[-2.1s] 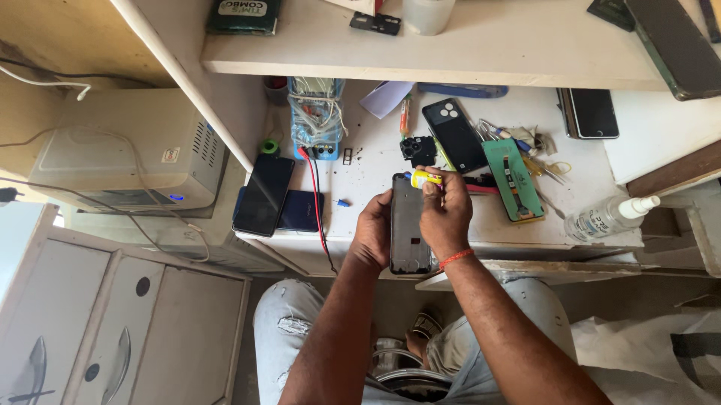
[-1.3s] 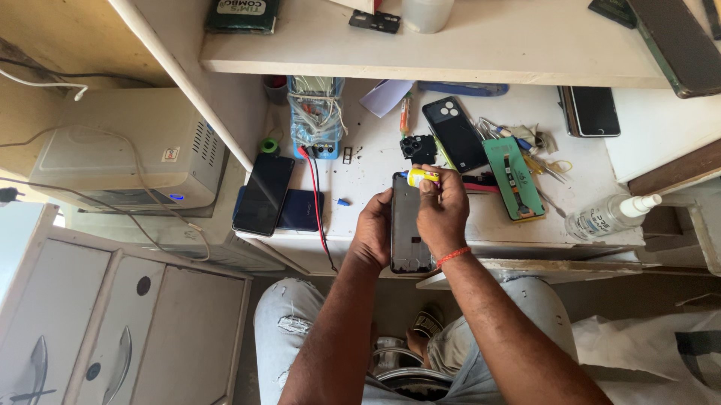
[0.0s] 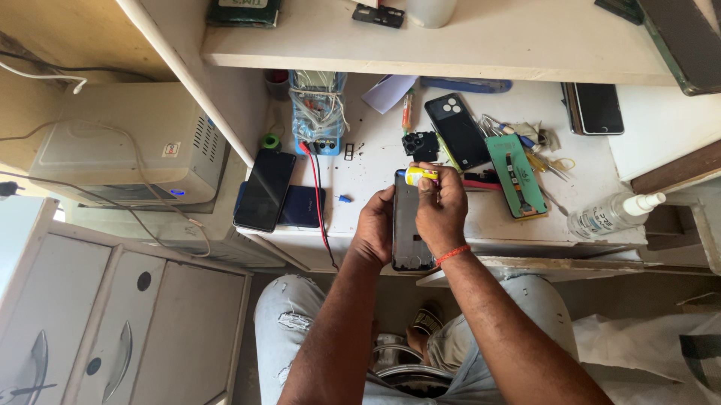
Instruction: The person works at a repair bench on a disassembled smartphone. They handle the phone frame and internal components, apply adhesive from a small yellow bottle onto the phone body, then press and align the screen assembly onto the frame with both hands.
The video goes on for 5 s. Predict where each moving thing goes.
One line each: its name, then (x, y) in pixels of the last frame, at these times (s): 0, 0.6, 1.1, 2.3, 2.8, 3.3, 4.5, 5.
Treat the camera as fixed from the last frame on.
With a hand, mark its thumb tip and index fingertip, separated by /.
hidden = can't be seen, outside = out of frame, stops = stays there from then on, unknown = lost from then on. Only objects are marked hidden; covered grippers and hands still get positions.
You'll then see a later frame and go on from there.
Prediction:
small yellow adhesive bottle: (421, 177) (422, 180) (421, 183) (420, 187) (418, 189) (421, 188) (419, 193) (425, 198)
right hand: (422, 178)/(422, 168) (424, 181)/(422, 170) (423, 182)/(421, 172) (420, 187)/(418, 179) (420, 189)/(417, 180) (424, 187)/(421, 178) (421, 193)/(419, 184) (427, 197)/(424, 188)

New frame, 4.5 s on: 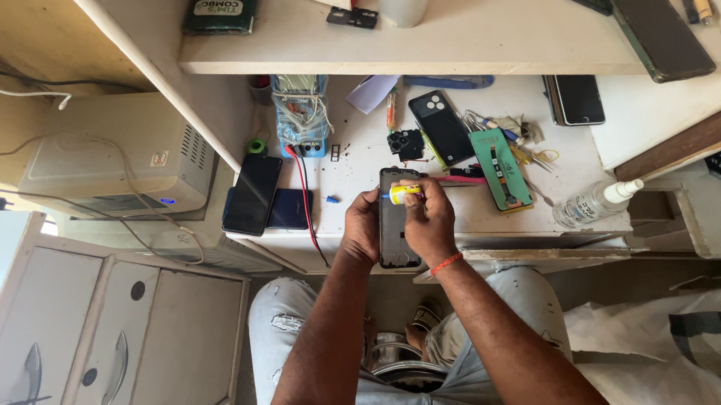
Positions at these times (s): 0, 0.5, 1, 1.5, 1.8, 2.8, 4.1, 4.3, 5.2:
small yellow adhesive bottle: (404, 194) (410, 198) (408, 200) (407, 203) (407, 205) (406, 213) (405, 224) (405, 226) (404, 231)
left hand: (375, 189)/(399, 187) (378, 190)/(404, 189) (378, 191)/(402, 188) (378, 191)/(403, 189) (377, 190)/(402, 189) (377, 190)/(402, 189) (376, 191)/(400, 187) (377, 191)/(403, 190) (380, 190)/(415, 187)
right hand: (406, 193)/(404, 184) (412, 197)/(409, 188) (410, 199)/(408, 191) (409, 202)/(406, 193) (410, 205)/(406, 196) (410, 213)/(406, 203) (408, 220)/(403, 214) (408, 221)/(405, 217) (407, 227)/(403, 222)

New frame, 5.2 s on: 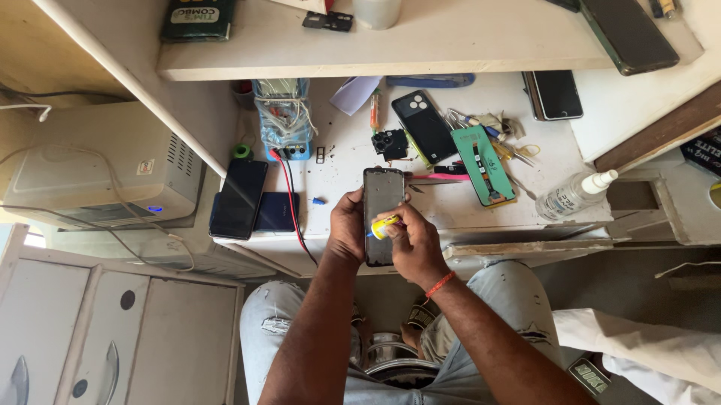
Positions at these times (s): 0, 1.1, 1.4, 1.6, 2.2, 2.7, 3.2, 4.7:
small yellow adhesive bottle: (385, 227) (384, 235) (384, 238) (383, 239) (383, 244) (383, 248) (382, 251) (384, 256)
right hand: (388, 223)/(384, 218) (388, 229)/(386, 227) (387, 232)/(385, 229) (387, 236)/(384, 232) (389, 240)/(382, 236) (390, 243)/(383, 239) (390, 248)/(381, 244) (395, 252)/(382, 247)

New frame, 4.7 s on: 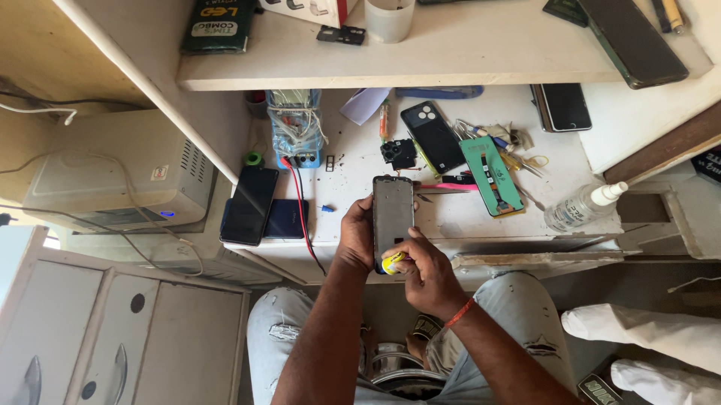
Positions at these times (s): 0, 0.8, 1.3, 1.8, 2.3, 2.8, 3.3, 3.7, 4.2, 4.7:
small yellow adhesive bottle: (393, 263) (401, 268) (422, 279) (452, 284) (414, 275) (407, 275) (408, 275) (410, 274) stops
right hand: (404, 260)/(391, 255) (405, 265)/(396, 258) (425, 280)/(418, 270) (456, 287)/(451, 276) (416, 280)/(412, 265) (409, 277)/(404, 265) (410, 275)/(403, 264) (411, 274)/(406, 263) (414, 271)/(408, 262) (416, 270)/(409, 261)

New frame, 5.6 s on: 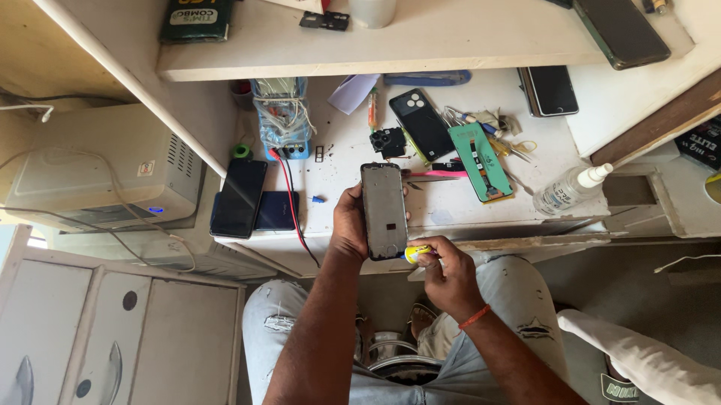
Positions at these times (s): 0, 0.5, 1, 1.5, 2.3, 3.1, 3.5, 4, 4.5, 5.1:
small yellow adhesive bottle: (418, 253) (423, 251) (427, 250) (426, 250) (428, 245) (427, 244) (427, 242) (426, 242) (425, 238) (425, 235)
right hand: (422, 251)/(414, 244) (425, 250)/(419, 243) (429, 247)/(423, 241) (432, 250)/(423, 241) (432, 246)/(424, 238) (431, 244)/(424, 236) (432, 241)/(424, 234) (434, 243)/(423, 233) (434, 239)/(424, 229) (436, 237)/(424, 225)

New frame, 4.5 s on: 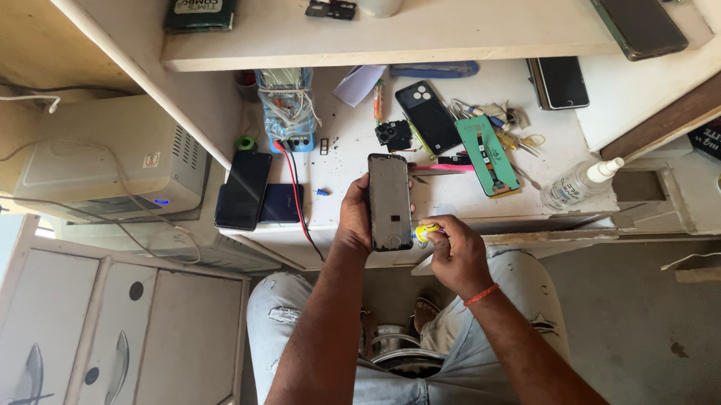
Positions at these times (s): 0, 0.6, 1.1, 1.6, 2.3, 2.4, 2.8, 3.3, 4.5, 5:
small yellow adhesive bottle: (427, 232) (427, 228) (427, 227) (428, 225) (428, 221) (427, 221) (425, 220) (425, 218) (429, 208) (426, 208)
right hand: (436, 233)/(426, 222) (438, 230)/(426, 219) (437, 228)/(426, 217) (442, 228)/(426, 214) (439, 222)/(428, 210) (438, 223)/(428, 210) (438, 222)/(426, 210) (440, 221)/(426, 207) (443, 212)/(429, 198) (435, 208)/(426, 198)

